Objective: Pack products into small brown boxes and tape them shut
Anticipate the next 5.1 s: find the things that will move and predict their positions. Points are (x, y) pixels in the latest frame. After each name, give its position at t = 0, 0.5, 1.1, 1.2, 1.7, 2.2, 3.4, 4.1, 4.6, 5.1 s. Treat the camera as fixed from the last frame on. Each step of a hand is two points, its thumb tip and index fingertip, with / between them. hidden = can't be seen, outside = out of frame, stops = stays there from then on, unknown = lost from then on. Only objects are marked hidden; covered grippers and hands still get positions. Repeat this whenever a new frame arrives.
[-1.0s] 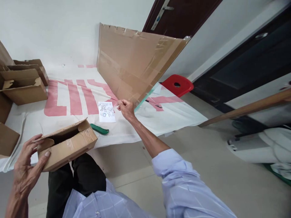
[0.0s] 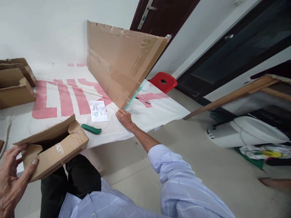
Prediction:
small brown cardboard box: (54, 150) (55, 150) (45, 149) (46, 149) (47, 149) (48, 148) (47, 148) (48, 147) (48, 149) (51, 150)
left hand: (36, 158)/(28, 146) (36, 158)/(27, 146) (29, 158)/(18, 147) (29, 158)/(19, 147) (29, 157)/(19, 146) (29, 157)/(19, 147) (30, 158)/(19, 146) (31, 156)/(22, 145) (31, 158)/(19, 147) (35, 166)/(30, 149)
right hand: (116, 114)/(116, 116) (117, 114)/(116, 115) (117, 114)/(116, 114) (118, 113)/(116, 114) (118, 113)/(116, 114) (116, 113)/(116, 113) (117, 115)/(114, 114) (118, 115)/(116, 116) (118, 113)/(116, 113) (106, 110)/(103, 111)

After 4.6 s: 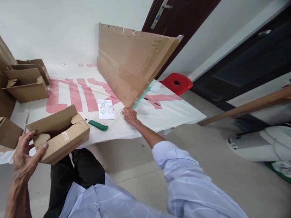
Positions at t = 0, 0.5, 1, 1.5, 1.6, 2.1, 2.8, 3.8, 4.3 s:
small brown cardboard box: (60, 136) (63, 137) (60, 141) (63, 145) (63, 145) (67, 145) (61, 136) stops
yellow snack box: hidden hidden (65, 137) (63, 145) (62, 143) (63, 136) (59, 116) (29, 128) (32, 128)
left hand: (47, 142)/(37, 132) (51, 148)/(46, 135) (40, 146)/(46, 136) (57, 158)/(49, 136) (57, 156)/(50, 138) (53, 163)/(42, 135) (35, 143)/(25, 124) (19, 148)/(16, 146) (23, 146)/(21, 144)
right hand: (125, 111)/(123, 112) (113, 107)/(111, 108) (75, 141)/(75, 139) (72, 151)/(69, 146) (70, 147)/(64, 142) (73, 134)/(67, 128) (71, 111)/(72, 103) (41, 124)/(43, 113) (44, 125)/(45, 115)

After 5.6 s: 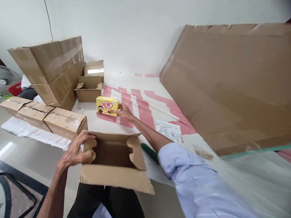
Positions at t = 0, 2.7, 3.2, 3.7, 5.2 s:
small brown cardboard box: (115, 159) hidden hidden (116, 80) hidden
small brown cardboard box: (89, 90) hidden hidden (100, 74) (100, 74)
right hand: (111, 111)/(116, 106) (140, 157)/(134, 154) (140, 157)/(134, 154) (145, 154)/(141, 152) unknown

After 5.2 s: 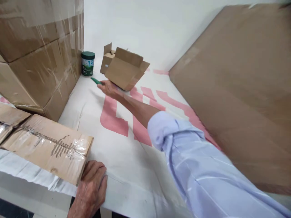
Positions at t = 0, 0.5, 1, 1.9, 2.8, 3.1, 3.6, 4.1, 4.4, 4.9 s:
small brown cardboard box: (50, 148) (50, 148) (50, 148) (52, 157) (115, 204) outside outside outside outside outside
green utility knife: hidden hidden (121, 82) (152, 177) (203, 211) outside stops
small white sticker label: hidden hidden hidden hidden hidden hidden hidden outside (132, 210) outside
left hand: (103, 175)/(110, 176) (108, 177)/(114, 178) (106, 175)/(114, 178) (75, 167)/(69, 149) unknown

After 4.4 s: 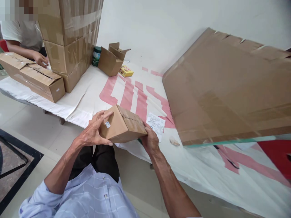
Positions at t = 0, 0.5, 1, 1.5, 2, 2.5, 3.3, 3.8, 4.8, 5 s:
small brown cardboard box: (122, 124) (116, 120) (116, 120) (116, 121) (115, 124) (115, 125) (118, 124) (120, 122) (102, 115) (99, 115)
small white sticker label: (107, 124) (108, 123) (113, 124) (113, 125) (113, 124) (113, 124) (115, 126) (115, 125) (171, 129) (162, 126)
left hand: (113, 146)/(112, 113) (110, 141)/(109, 110) (115, 142)/(115, 111) (116, 143)/(116, 112) stops
right hand: (144, 126)/(140, 121) (138, 123)/(132, 118) (116, 120)/(114, 122) (117, 121)/(115, 125) (116, 119)/(112, 119) (119, 119)/(114, 121) (117, 121)/(112, 122) (120, 125)/(116, 130) (172, 129)/(171, 131) (163, 127)/(161, 128)

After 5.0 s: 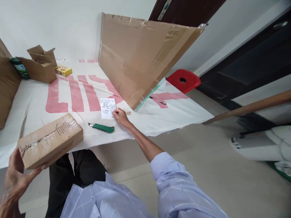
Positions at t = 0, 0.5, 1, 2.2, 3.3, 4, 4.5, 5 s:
small brown cardboard box: (51, 141) (51, 142) (55, 142) (56, 149) (60, 150) stops
green utility knife: (103, 128) (103, 128) (103, 128) (103, 128) (102, 132) (66, 144) (53, 146) (82, 138)
left hand: (47, 165)/(25, 141) (48, 165)/(25, 141) (46, 167)/(22, 147) (36, 171)/(24, 162) (38, 173)/(32, 162) (41, 171)/(37, 154) (43, 171)/(38, 154) (42, 171)/(36, 150)
right hand: (113, 113)/(113, 114) (110, 114)/(110, 115) (109, 115)/(110, 117) (77, 141)/(76, 133) (100, 134)/(101, 130) (65, 144)/(67, 144) (51, 146)/(55, 147) unknown

